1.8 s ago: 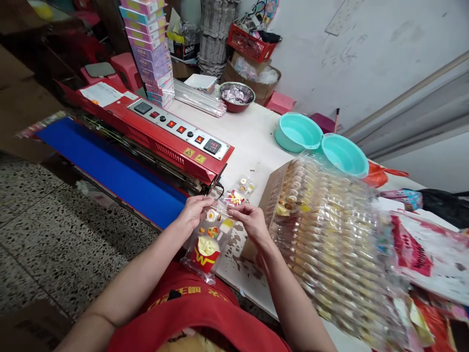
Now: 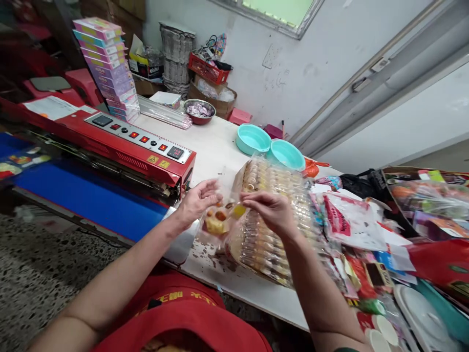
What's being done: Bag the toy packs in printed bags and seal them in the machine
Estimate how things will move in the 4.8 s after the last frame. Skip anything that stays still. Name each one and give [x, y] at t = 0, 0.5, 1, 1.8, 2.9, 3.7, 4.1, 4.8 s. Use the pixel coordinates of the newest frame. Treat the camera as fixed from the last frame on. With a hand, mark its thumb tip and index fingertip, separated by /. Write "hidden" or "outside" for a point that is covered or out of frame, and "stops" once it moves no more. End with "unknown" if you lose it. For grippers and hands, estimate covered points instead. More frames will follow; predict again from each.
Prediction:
clear bag with toy fries pack: [220, 218] [168, 232] [147, 218] [67, 177] [67, 177] hidden hidden hidden
clear bag with toy fries pack: hidden [246, 194] [246, 194] [261, 183] [164, 231] [94, 187] [64, 169] [64, 169]
clear bag with toy fries pack: hidden hidden hidden hidden [252, 189] [252, 189] [255, 186] [182, 223]
left hand: [222, 197]/[219, 183] [181, 196]/[178, 197] [158, 195]/[152, 194] unknown
right hand: [246, 201]/[245, 200] [191, 204]/[194, 203] [176, 192]/[183, 192] [277, 177]/[278, 179] [183, 199]/[189, 196] [259, 183]/[266, 177] [264, 178]/[269, 181] [201, 199]/[205, 197]

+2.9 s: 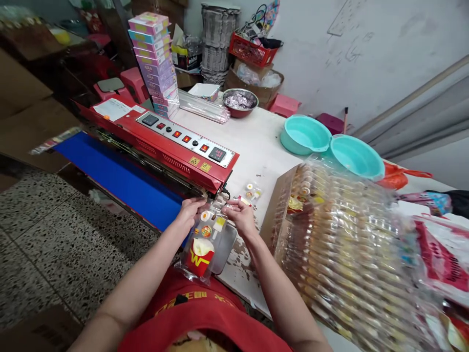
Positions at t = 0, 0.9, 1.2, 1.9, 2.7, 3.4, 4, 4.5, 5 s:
clear bag with toy fries pack: [204, 243] [143, 191] [120, 172] [120, 172] hidden hidden hidden hidden hidden
clear bag with toy fries pack: [301, 200] [301, 200] [312, 201] [228, 248] [169, 213] [63, 147] [63, 147] [63, 147] hidden
clear bag with toy fries pack: hidden hidden hidden [307, 195] [307, 195] [334, 202] [210, 250] [189, 231] [138, 195]
right hand: [223, 209]/[228, 204] [318, 198]/[330, 192] [328, 194]/[335, 198] [248, 216]/[250, 213] [266, 190]/[276, 185] [353, 198]/[359, 201] [228, 218]/[235, 216] [216, 198]/[226, 199] [324, 186]/[332, 186]

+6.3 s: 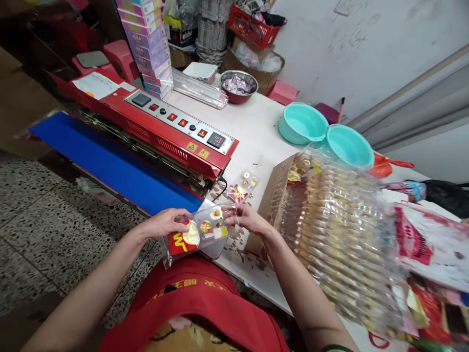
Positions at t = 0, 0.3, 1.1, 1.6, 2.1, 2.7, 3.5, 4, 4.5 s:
left hand: [189, 229]/[193, 221] [188, 222]/[190, 216] [161, 237]/[159, 240] [171, 236]/[162, 224] [202, 232]/[199, 218] [200, 246]/[198, 226] [204, 249]/[197, 225] [203, 249]/[197, 225] unknown
right hand: [227, 221]/[222, 212] [218, 219]/[223, 212] [230, 225]/[237, 216] [232, 222]/[237, 214] [230, 218]/[234, 211] [227, 218]/[231, 208] [221, 210]/[218, 208] [209, 216]/[207, 214] [209, 216]/[210, 215]

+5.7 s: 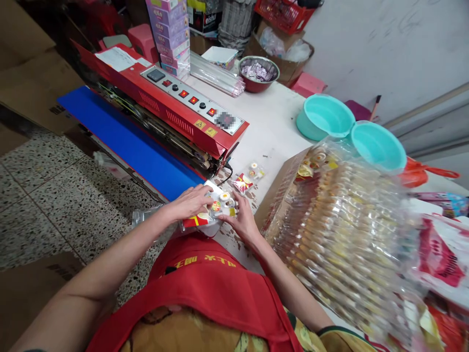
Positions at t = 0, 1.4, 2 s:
clear bag with toy fries pack: [203, 213] [193, 211] [189, 197]
left hand: [206, 210]/[211, 208] [213, 172]/[208, 174] [204, 170]/[196, 168]
right hand: [220, 214]/[232, 191] [215, 184]/[217, 186] [216, 170]/[225, 171]

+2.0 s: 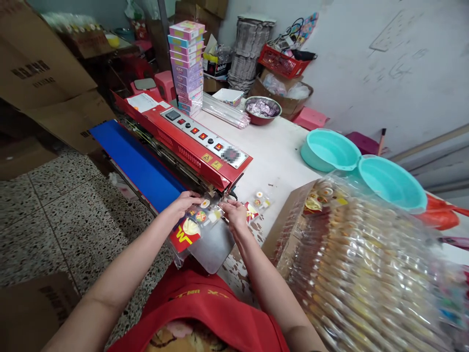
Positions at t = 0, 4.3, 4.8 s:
left hand: [209, 200]/[201, 197] [194, 275]/[208, 283] unknown

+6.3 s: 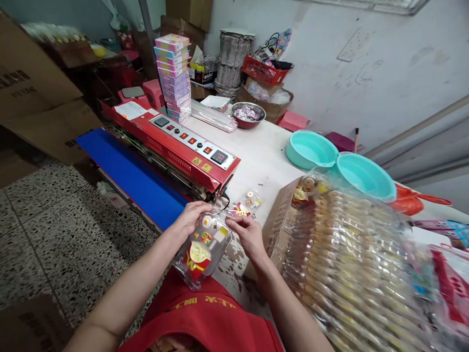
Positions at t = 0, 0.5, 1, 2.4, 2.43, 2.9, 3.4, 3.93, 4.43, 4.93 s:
clear bag with toy fries pack: [201, 249] [191, 238] [164, 210] [86, 135] [86, 135] hidden hidden hidden hidden hidden
clear bag with toy fries pack: [305, 191] [305, 191] [305, 191] [200, 246] [200, 245] [184, 221] [148, 187] [148, 187] [148, 187] hidden
clear bag with toy fries pack: hidden hidden hidden [304, 185] [304, 185] [304, 185] [313, 188] [316, 189] [208, 238] [190, 230]
left hand: [215, 207]/[212, 207] [206, 201]/[202, 201] [173, 182]/[164, 181] [211, 202]/[208, 206] [211, 201]/[207, 205] [194, 198]/[187, 196] [174, 196]/[166, 191] [229, 205]/[226, 197] [213, 196]/[211, 200] [201, 200]/[195, 199]
right hand: [227, 220]/[229, 221] [217, 209]/[224, 208] [271, 184]/[280, 182] [221, 215]/[225, 215] [221, 214]/[225, 214] [214, 200]/[220, 201] [328, 183]/[334, 177] [334, 186]/[335, 185] [225, 209]/[228, 210] [214, 199]/[221, 201]

